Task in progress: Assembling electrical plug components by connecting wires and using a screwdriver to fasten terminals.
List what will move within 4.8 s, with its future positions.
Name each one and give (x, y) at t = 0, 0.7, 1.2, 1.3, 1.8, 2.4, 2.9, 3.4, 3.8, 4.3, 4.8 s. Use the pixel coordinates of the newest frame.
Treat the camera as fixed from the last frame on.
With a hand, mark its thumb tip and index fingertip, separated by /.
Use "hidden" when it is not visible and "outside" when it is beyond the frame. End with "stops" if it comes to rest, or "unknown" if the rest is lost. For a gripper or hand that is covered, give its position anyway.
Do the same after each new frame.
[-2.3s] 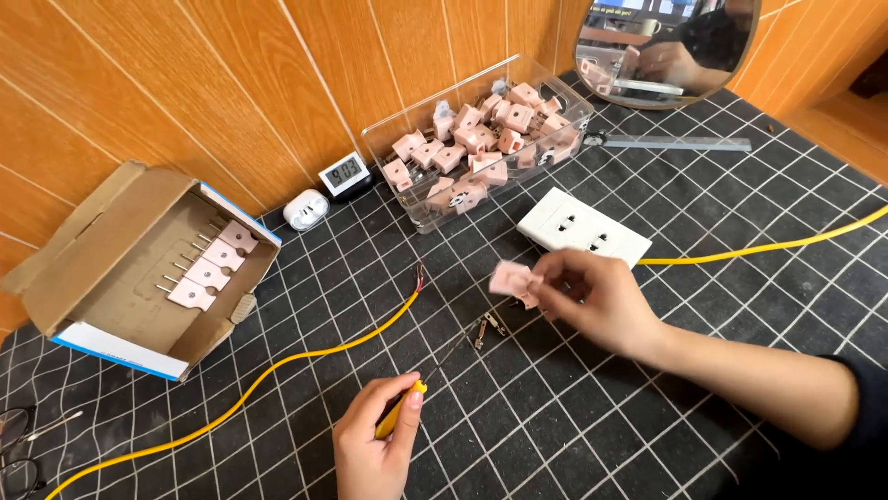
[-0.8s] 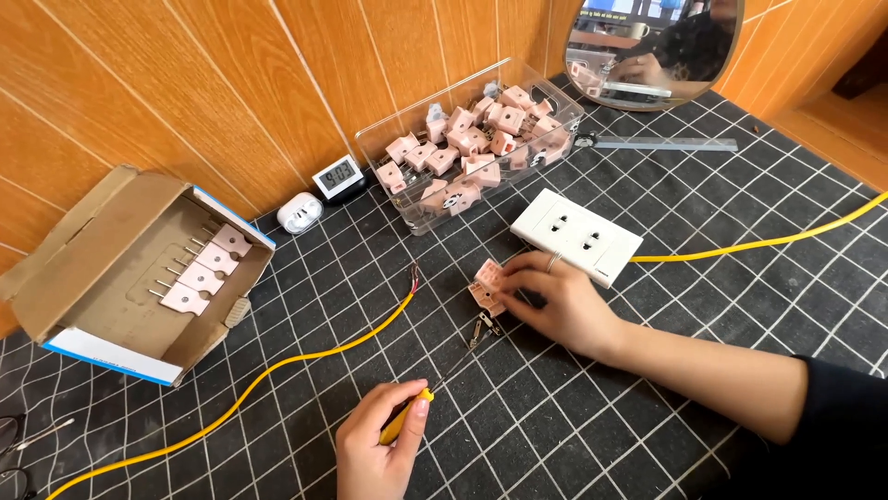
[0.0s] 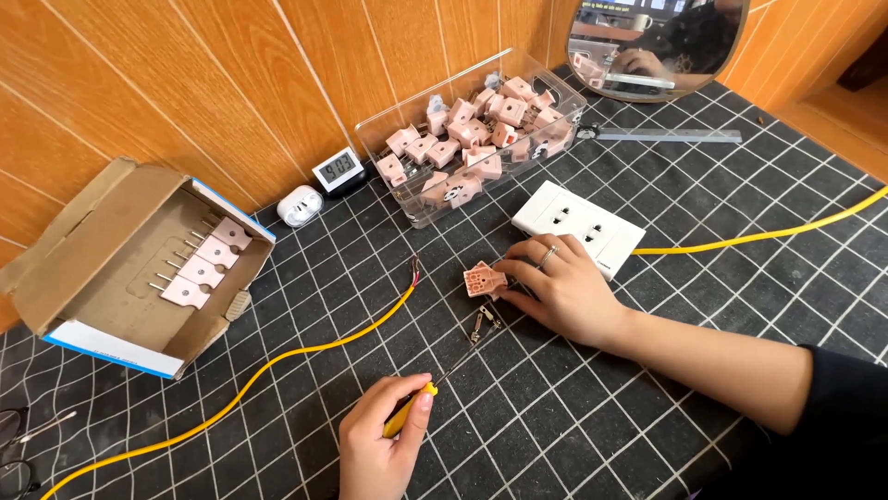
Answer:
metal plug pin terminal: (491, 317) (512, 331) (513, 321) (513, 316) (509, 318) (503, 338) (504, 348) (512, 326) (512, 332) (514, 334) (513, 324)
left hand: (425, 395)/(430, 379) (425, 395)/(429, 379) (425, 394)/(428, 376) (426, 395)/(427, 376) (433, 396)/(432, 377) (437, 394)/(441, 384) (435, 396)/(437, 388) (433, 398)/(433, 387) (437, 398)/(439, 396) (430, 410)/(437, 389) (435, 404)/(433, 378)
right hand: (497, 295)/(497, 269) (511, 352)/(515, 330) (512, 325)/(511, 326) (514, 315)/(513, 321) (521, 328)/(498, 312) (515, 342)/(501, 338) (510, 354)/(505, 349) (518, 331)/(502, 327) (518, 337)/(501, 336) (518, 342)/(505, 338) (519, 333)/(503, 328)

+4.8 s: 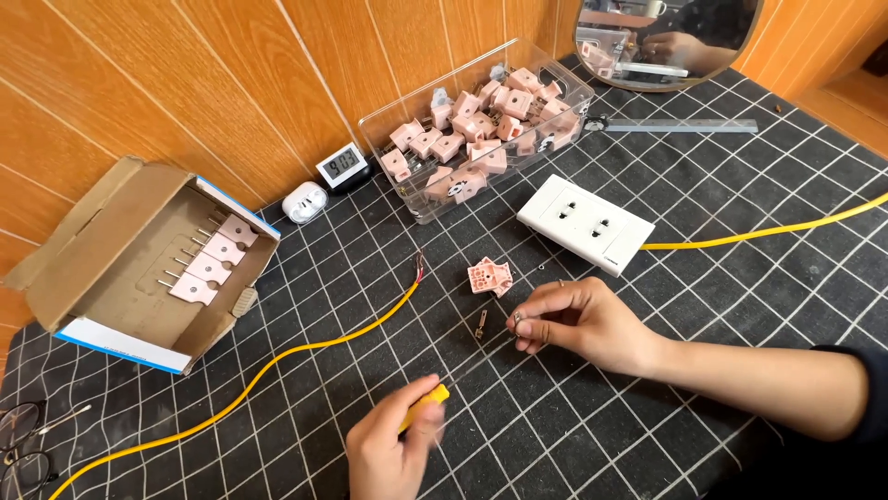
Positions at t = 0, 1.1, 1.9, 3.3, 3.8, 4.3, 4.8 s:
yellow-handled screwdriver: (438, 394) (439, 396) (419, 387) (425, 396) (424, 397) (429, 395) (433, 395)
metal plug pin terminal: (516, 324) (518, 324) (514, 329) (519, 353) stops
metal plug pin terminal: (480, 325) (480, 325) (480, 325) (505, 330) (510, 317) (516, 324) (518, 329)
left hand: (437, 404)/(435, 377) (420, 398)/(437, 383) (394, 383)/(418, 375) (400, 389)/(424, 385) (399, 391)/(423, 384) (431, 405)/(427, 383) (436, 404)/(432, 384)
right hand: (522, 333)/(505, 328) (523, 333)/(508, 327) (515, 338)/(507, 330) (517, 344)/(509, 339) (517, 330)/(511, 327) (520, 310)/(513, 309) (520, 334)/(512, 329)

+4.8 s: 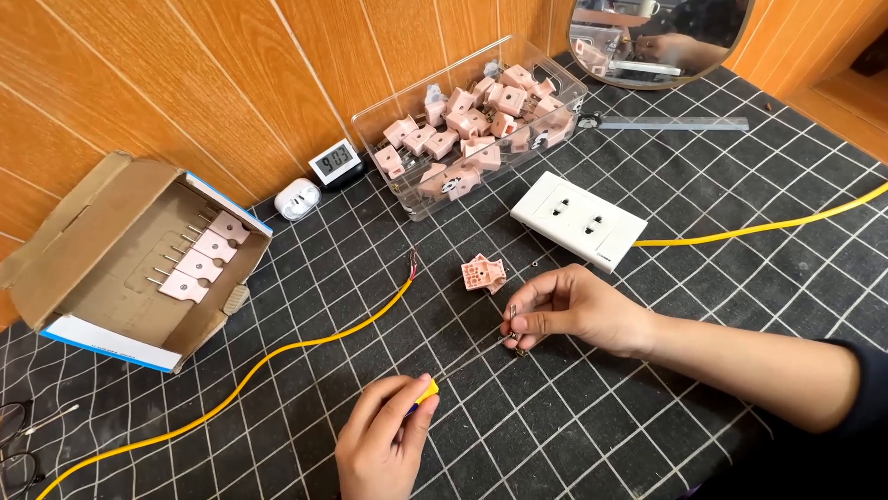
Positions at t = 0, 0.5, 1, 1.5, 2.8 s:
yellow-handled screwdriver: (429, 389) (436, 395) (430, 384) (430, 387) (414, 373)
metal plug pin terminal: (513, 324) (511, 326) (514, 321) (511, 323) (509, 305)
left hand: (432, 398)/(428, 378) (423, 408)/(433, 382) (429, 397)/(431, 372) (415, 395)/(428, 376) (417, 376)/(415, 362)
right hand: (516, 328)/(508, 323) (516, 332)/(509, 328) (516, 330)/(508, 323) (515, 331)/(509, 325) (513, 309)/(507, 303)

